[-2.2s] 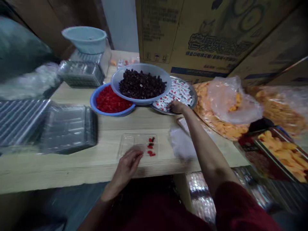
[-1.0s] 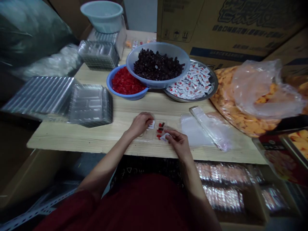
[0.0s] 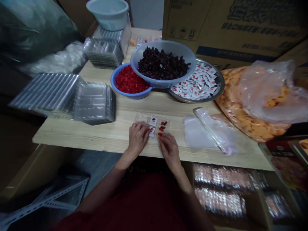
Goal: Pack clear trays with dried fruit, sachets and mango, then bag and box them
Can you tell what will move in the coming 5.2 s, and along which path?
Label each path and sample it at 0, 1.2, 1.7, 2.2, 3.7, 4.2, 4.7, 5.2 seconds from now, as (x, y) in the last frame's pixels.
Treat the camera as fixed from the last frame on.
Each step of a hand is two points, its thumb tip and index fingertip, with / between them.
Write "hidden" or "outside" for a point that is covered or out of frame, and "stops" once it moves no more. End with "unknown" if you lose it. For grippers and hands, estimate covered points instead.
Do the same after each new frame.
orange mango slices: hidden hidden hidden outside (141, 124) (141, 124) (137, 125) (137, 125)
left hand: (150, 131)/(150, 131) (143, 131)/(145, 129) (145, 134)/(147, 133) (142, 133)/(143, 131) (137, 120)/(139, 117) (139, 124)/(140, 120) (140, 126)/(145, 115) (98, 116)/(98, 111)

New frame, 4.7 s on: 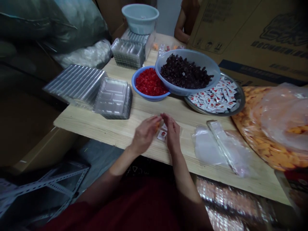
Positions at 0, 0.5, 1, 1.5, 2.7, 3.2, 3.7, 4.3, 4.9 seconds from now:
clear plastic tray lid: (113, 97) (113, 97) (113, 97) (113, 97) (113, 97) (113, 97) (112, 97) (163, 134) (164, 129)
left hand: (157, 128)/(163, 118) (118, 112)/(118, 106) (118, 113)/(119, 117) (120, 113)/(118, 116) (126, 103)/(125, 107) (126, 102)/(125, 106) (123, 101)/(124, 103) (162, 163)/(166, 162) (152, 120)/(151, 112)
right hand: (170, 118)/(161, 114) (176, 135)/(172, 138) (172, 141)/(170, 143) (171, 141)/(170, 144) (168, 144)/(166, 147) (170, 144)/(167, 147) (169, 146)/(167, 149) (172, 142)/(170, 134) (179, 136)/(183, 129)

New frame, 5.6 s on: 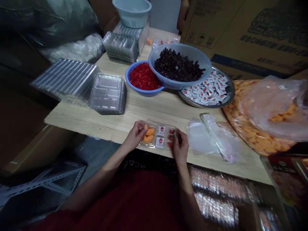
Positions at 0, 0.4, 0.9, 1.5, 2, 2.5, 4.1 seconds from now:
clear compartment tray: (159, 136) (161, 139) (158, 136) (153, 131) (170, 130) (179, 139) (197, 136)
white and red sachet: (161, 130) (164, 132) (159, 129) (154, 125) (171, 123) (180, 134) (199, 131)
white and red sachet: (160, 142) (164, 146) (161, 141) (157, 136) (175, 135) (183, 146) (202, 142)
orange mango slices: (149, 135) (150, 138) (147, 138) (143, 135) (160, 133) (169, 142) (190, 140)
clear plastic tray lid: (159, 135) (161, 139) (158, 135) (153, 130) (170, 129) (178, 138) (196, 136)
left hand: (148, 130)/(146, 126) (150, 135)/(150, 130) (150, 139)/(151, 133) (147, 135)/(148, 128) (163, 133)/(163, 127) (172, 143)/(169, 136) (183, 134)/(187, 135)
right hand: (177, 136)/(177, 130) (180, 138)/(181, 131) (189, 140)/(192, 133) (190, 138)/(192, 141) (193, 137)/(195, 139) (197, 136)/(197, 138) (195, 146)/(192, 148)

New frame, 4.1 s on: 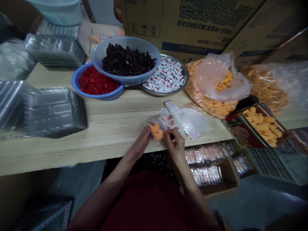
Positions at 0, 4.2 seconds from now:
left hand: (152, 128)/(158, 126) outside
right hand: (167, 134)/(165, 137) (144, 151)/(143, 145)

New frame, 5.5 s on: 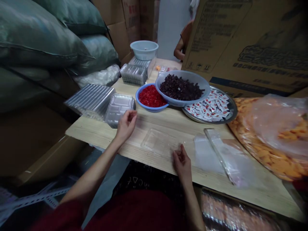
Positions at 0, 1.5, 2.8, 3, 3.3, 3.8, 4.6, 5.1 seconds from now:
red and dark dried fruit pieces: hidden (167, 80) (173, 137) stops
red and dark dried fruit pieces: hidden hidden hidden hidden hidden (182, 93) (179, 115) (174, 143)
right hand: (175, 152)/(181, 144) (185, 155)/(181, 151) (174, 157)/(176, 150) (175, 157)/(175, 150) (175, 157)/(176, 150) (177, 156)/(176, 151) (179, 156)/(177, 152) (180, 156)/(177, 151)

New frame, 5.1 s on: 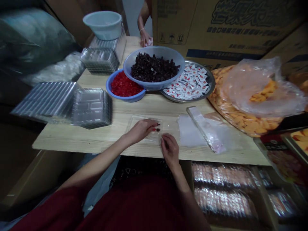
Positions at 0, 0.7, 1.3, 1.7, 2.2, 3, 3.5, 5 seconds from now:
red dried fruit pieces: hidden hidden hidden hidden (127, 86) (126, 85) (146, 121) (158, 140)
left hand: (156, 128)/(160, 128) (129, 87)/(128, 87) (127, 83)/(128, 83) (124, 84)/(124, 82) (127, 87)/(128, 86) (129, 84)/(125, 85) (145, 121)/(146, 120) (115, 134)/(115, 129)
right hand: (164, 141)/(161, 137) (158, 143)/(158, 137) (159, 143)/(158, 139) (159, 144)/(157, 139) (159, 144)/(157, 139) (159, 144)/(157, 140) (155, 149)/(153, 142) unknown

